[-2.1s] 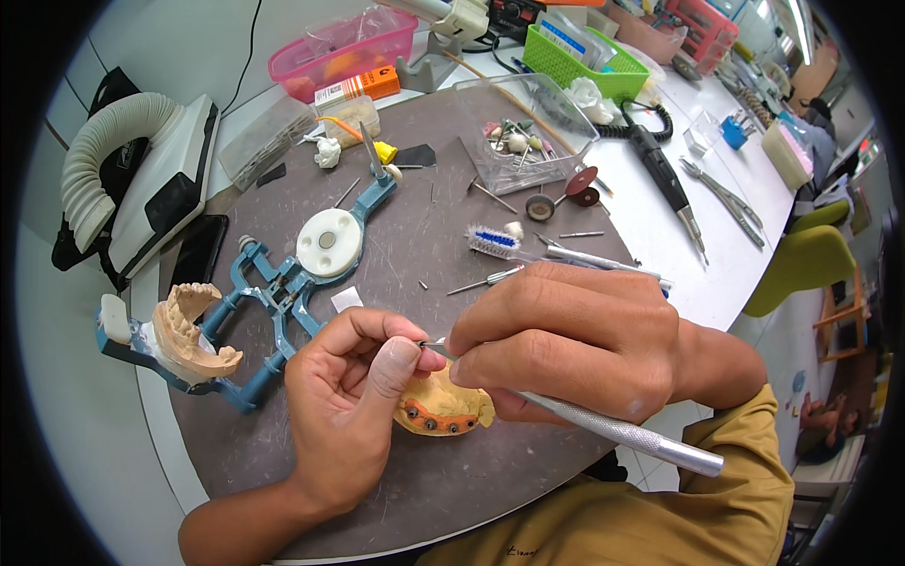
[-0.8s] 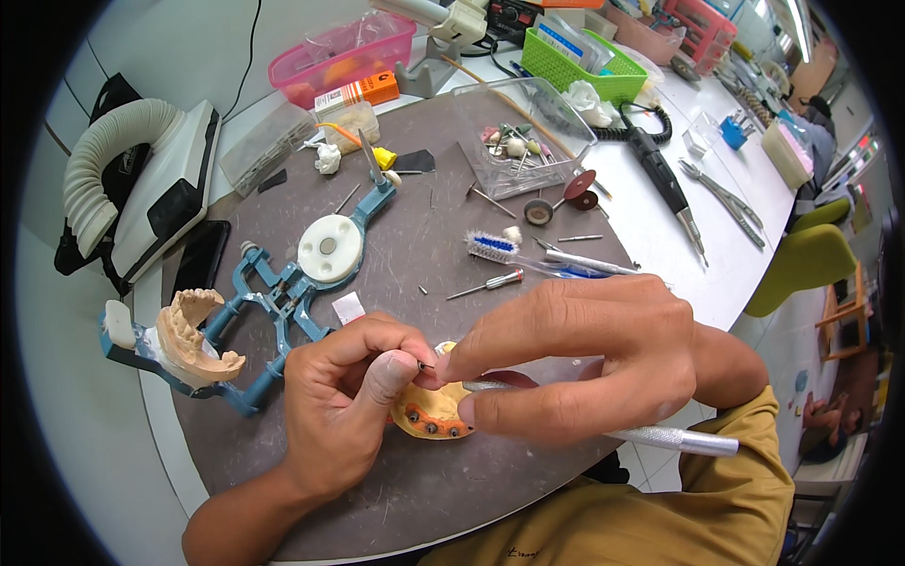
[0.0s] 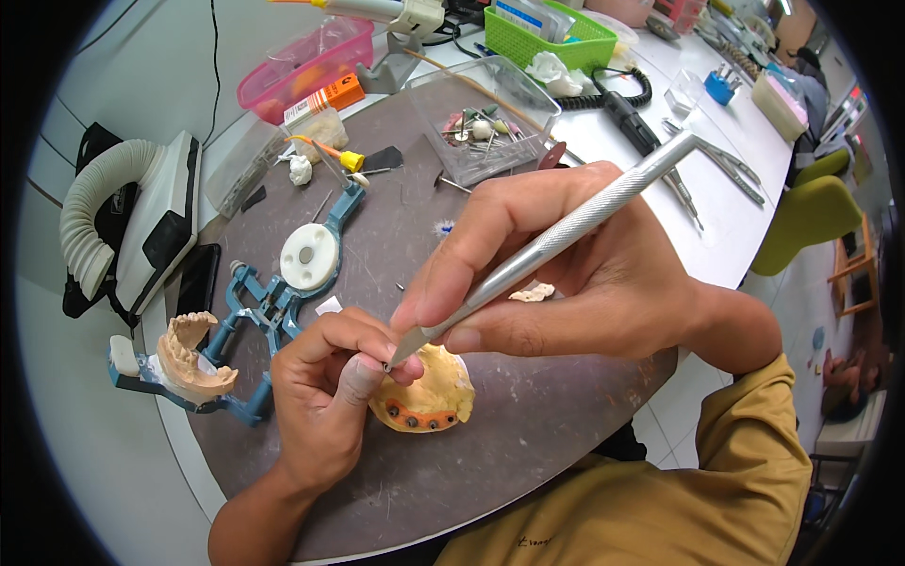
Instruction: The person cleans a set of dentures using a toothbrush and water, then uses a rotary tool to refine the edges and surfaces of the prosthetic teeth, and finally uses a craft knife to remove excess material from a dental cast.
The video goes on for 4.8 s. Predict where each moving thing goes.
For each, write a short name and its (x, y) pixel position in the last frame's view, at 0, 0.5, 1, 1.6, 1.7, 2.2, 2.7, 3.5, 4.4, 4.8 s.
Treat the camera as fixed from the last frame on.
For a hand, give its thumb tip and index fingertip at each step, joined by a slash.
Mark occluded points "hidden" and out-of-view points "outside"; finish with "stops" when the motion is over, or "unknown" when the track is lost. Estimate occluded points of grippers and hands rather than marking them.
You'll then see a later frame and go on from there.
silver craft knife: (520, 265) (570, 417) (603, 370) (578, 358) (579, 372) (544, 414) (553, 326) (626, 384) (530, 409) (540, 325)
small dark metal implant abutment: (386, 366) (381, 356) (386, 354) (401, 361) (404, 361) (409, 355) (398, 353) (381, 344) (401, 348) (401, 347)
left hand: (378, 356)/(391, 359) (381, 355)/(377, 345) (383, 352)/(389, 345) (385, 355)/(403, 348) (389, 356)/(405, 348) (399, 357)/(402, 343) (386, 351)/(392, 341) (378, 351)/(380, 337) (393, 359)/(392, 339) (392, 352)/(392, 335)
right hand: (464, 362)/(431, 320) (554, 397)/(548, 393) (532, 413)/(530, 371) (459, 373)/(454, 345) (457, 376)/(449, 350) (461, 376)/(444, 364) (450, 367)/(474, 348) (566, 399)/(550, 375) (467, 371)/(444, 359) (456, 362)/(450, 335)

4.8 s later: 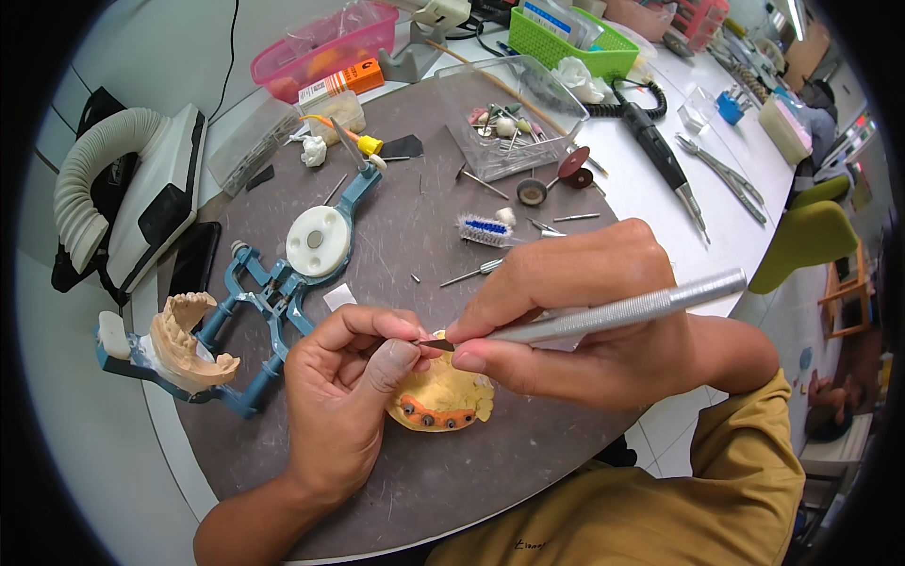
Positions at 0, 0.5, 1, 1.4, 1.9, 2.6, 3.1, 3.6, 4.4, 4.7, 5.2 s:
silver craft knife: (566, 325) (557, 318) (609, 365) (600, 417) (627, 353) (580, 387) (554, 415) (555, 407) (554, 408) (555, 403) (609, 405)
small dark metal implant abutment: (416, 342) (408, 340) (389, 334) (390, 341) (407, 344) (421, 354) (419, 352) (414, 349) (411, 353) (409, 353) (396, 344)
left hand: (407, 347)/(405, 329) (402, 349)/(399, 327) (382, 337)/(395, 327) (383, 337)/(399, 335) (400, 347)/(405, 336) (412, 359)/(412, 347) (412, 354)/(410, 343) (402, 347)/(410, 344) (399, 348)/(414, 349) (398, 350)/(416, 350) (393, 345)/(394, 333)
right hand: (477, 360)/(473, 331) (469, 356)/(477, 336) (530, 388)/(525, 348) (576, 404)/(576, 398) (514, 361)/(505, 328) (492, 369)/(476, 352) (502, 381)/(475, 363) (511, 385)/(466, 369) (499, 374)/(472, 379) (505, 380)/(477, 385) (544, 388)/(570, 373)

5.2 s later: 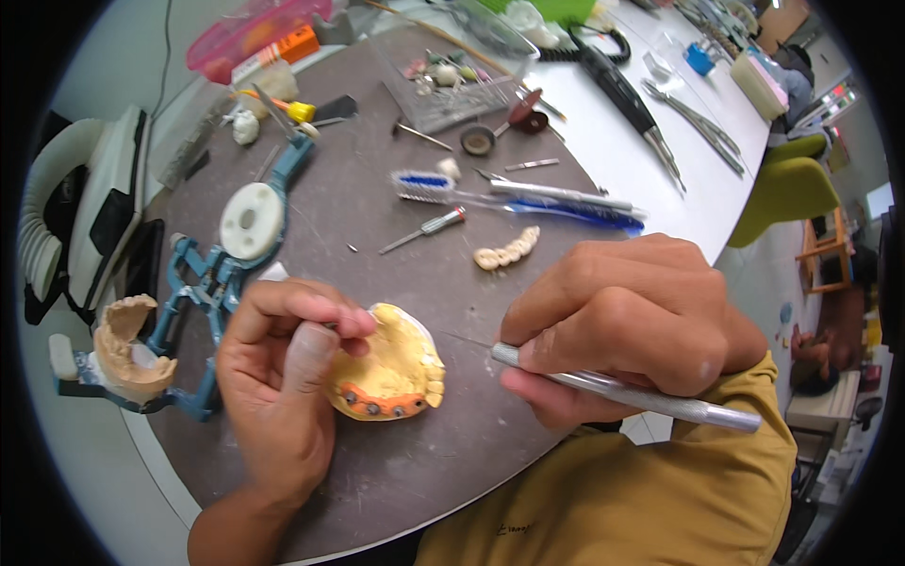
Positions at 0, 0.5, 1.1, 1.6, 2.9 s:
silver craft knife: (587, 381) (622, 375) (564, 281) (561, 345) (490, 194)
small dark metal implant abutment: (331, 327) (343, 332) (356, 339) (368, 342) (362, 345)
left hand: (327, 329)/(328, 314) (334, 326)/(341, 311) (351, 341)/(314, 274) (361, 344)/(316, 263) (362, 354)/(269, 244)
right hand: (508, 364)/(537, 346) (560, 372)/(578, 355) (427, 316)/(417, 295) (425, 341)/(414, 321) (420, 313)/(424, 280)

